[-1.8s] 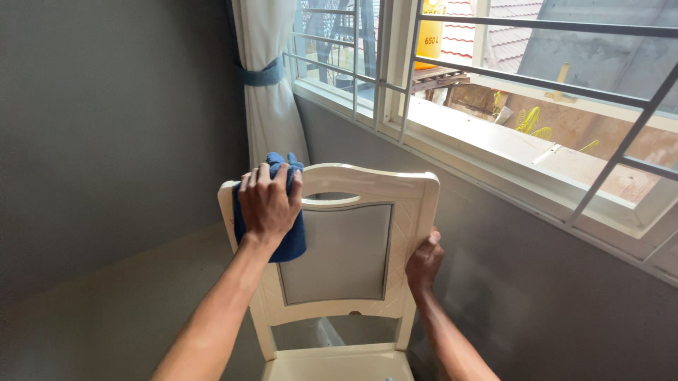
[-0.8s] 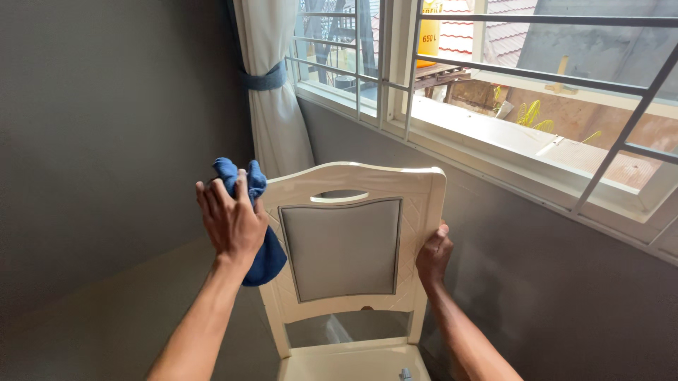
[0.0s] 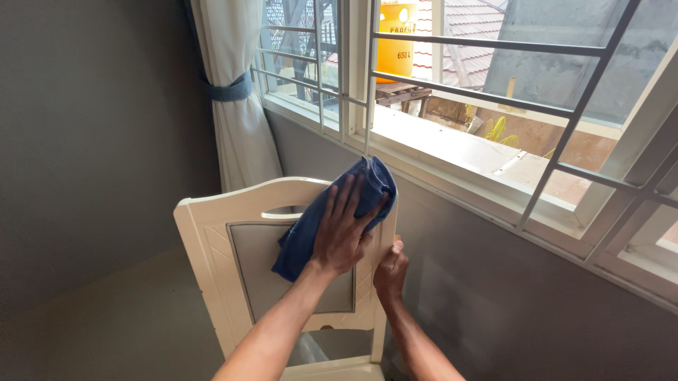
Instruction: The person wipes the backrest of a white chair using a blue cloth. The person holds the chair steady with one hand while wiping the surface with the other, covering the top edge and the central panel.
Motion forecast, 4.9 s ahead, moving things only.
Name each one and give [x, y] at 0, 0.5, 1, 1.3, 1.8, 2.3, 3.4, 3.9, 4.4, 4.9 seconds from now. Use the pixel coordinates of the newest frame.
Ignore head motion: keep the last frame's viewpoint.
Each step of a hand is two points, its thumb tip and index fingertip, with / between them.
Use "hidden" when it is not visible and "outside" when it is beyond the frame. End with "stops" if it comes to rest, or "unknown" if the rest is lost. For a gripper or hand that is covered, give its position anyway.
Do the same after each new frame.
blue cloth: [334, 217] [208, 252] [274, 253] [336, 227] [194, 229] [287, 214] [221, 234] [348, 220] [246, 222] [285, 246]
left hand: [370, 230]/[387, 196] [243, 257]/[241, 223] [311, 261]/[306, 234] [369, 238]/[376, 210] [201, 214]/[172, 187] [326, 179]/[312, 170] [259, 211]/[238, 187] [391, 205]/[384, 176] [264, 219]/[242, 179] [319, 250]/[307, 221]

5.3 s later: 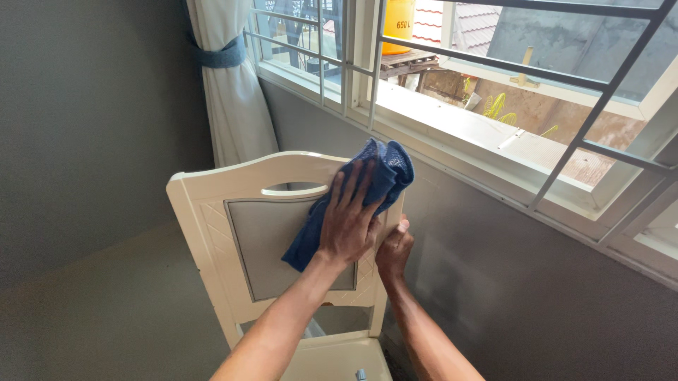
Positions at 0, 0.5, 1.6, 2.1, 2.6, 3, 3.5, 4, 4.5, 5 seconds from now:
blue cloth: [350, 203] [193, 225] [245, 198] [228, 207] [348, 198] [313, 198] [189, 222] [205, 207] [349, 194] [176, 211]
left hand: [372, 217]/[385, 182] [225, 218]/[188, 189] [260, 184]/[238, 151] [261, 149]/[251, 160] [398, 155]/[380, 171] [347, 147]/[332, 163] [192, 167]/[188, 176] [252, 153]/[246, 158] [398, 168]/[391, 154] [191, 198]/[162, 171]
right hand: [406, 223]/[386, 215] [404, 226]/[384, 224] [404, 223]/[385, 219] [401, 224]/[379, 227] [405, 223]/[381, 230] [405, 225]/[385, 223] [401, 228]/[382, 228] [403, 227]/[381, 228] [403, 224]/[382, 222] [407, 228]/[385, 233]

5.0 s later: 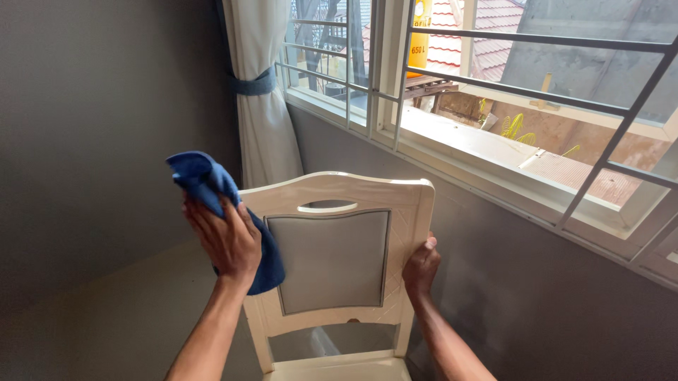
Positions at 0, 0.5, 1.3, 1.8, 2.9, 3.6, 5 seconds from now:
blue cloth: [229, 219] [341, 203] [316, 211] [233, 220] [365, 203] [294, 218] [268, 288]
left hand: [242, 208]/[218, 184] [387, 189]/[386, 166] [352, 161]/[339, 172] [251, 166]/[242, 175] [398, 212]/[412, 186] [341, 209]/[341, 182] [302, 286]/[294, 263]

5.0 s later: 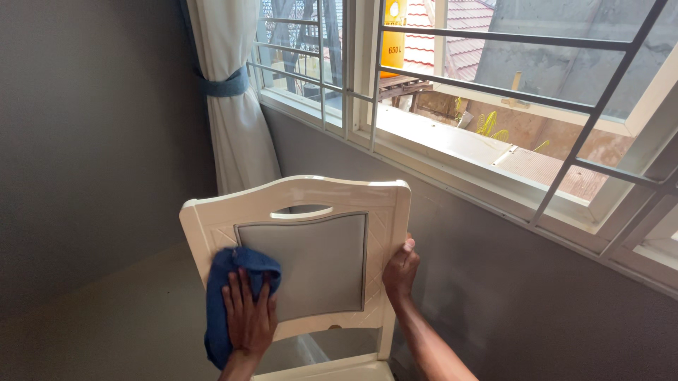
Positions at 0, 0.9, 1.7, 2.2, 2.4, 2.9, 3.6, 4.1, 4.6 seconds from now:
blue cloth: [237, 300] [232, 295] [220, 283] [210, 268] [212, 289] [209, 279] [213, 267] [212, 252] [322, 203]
left hand: [274, 295]/[266, 272] [269, 292]/[258, 271] [259, 273]/[246, 258] [236, 259]/[218, 242] [235, 273]/[220, 256] [218, 260]/[199, 242] [218, 247]/[202, 230] [238, 228]/[218, 203] [372, 195]/[370, 164]

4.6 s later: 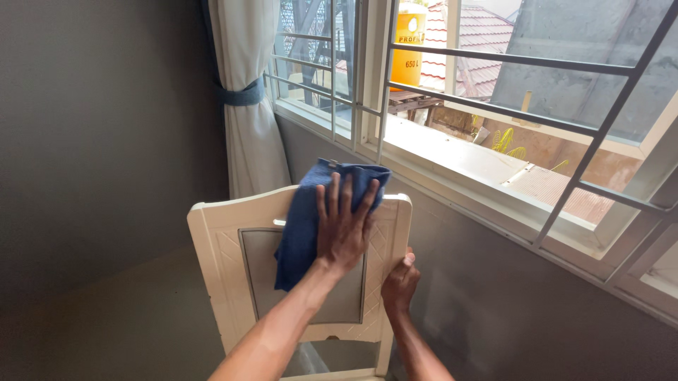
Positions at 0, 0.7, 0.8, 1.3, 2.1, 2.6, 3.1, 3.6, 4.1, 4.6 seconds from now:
blue cloth: [323, 217] [360, 226] [361, 224] [265, 227] [215, 285] [268, 226] [349, 226] [313, 227] [216, 247] [233, 298]
left hand: [373, 211]/[372, 180] [418, 242]/[412, 233] [417, 247]/[412, 239] [299, 206]/[293, 175] [233, 264]/[199, 245] [307, 198]/[296, 170] [405, 207]/[406, 188] [350, 212]/[347, 180] [233, 221]/[210, 197] [228, 282]/[204, 272]

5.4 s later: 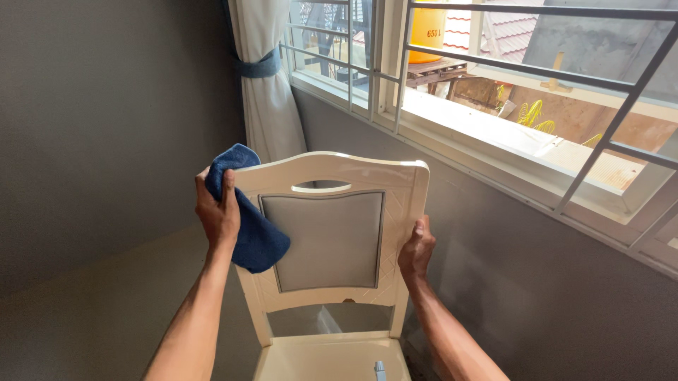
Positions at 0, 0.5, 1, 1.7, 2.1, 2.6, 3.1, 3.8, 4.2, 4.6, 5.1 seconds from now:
blue cloth: [245, 212] [244, 211] [242, 224] [254, 236] [253, 220] [247, 237] [240, 195] [254, 217] [300, 202] [371, 195] [239, 199]
left hand: [230, 173]/[218, 167] [230, 172]/[224, 175] [225, 195]/[199, 183] [244, 206]/[214, 194] [249, 193]/[227, 182] [241, 210]/[212, 205] [271, 170]/[246, 139] [287, 226]/[278, 189] [343, 195]/[332, 162] [402, 212]/[414, 175] [279, 193]/[262, 157]
right hand: [425, 225]/[410, 231] [419, 222]/[411, 233] [416, 223]/[408, 232] [424, 217]/[411, 218] [430, 222]/[417, 222] [425, 215]/[415, 223] [428, 220]/[416, 225] [429, 220]/[419, 228] [423, 216]/[410, 222] [424, 217]/[412, 218] [425, 216]/[413, 225]

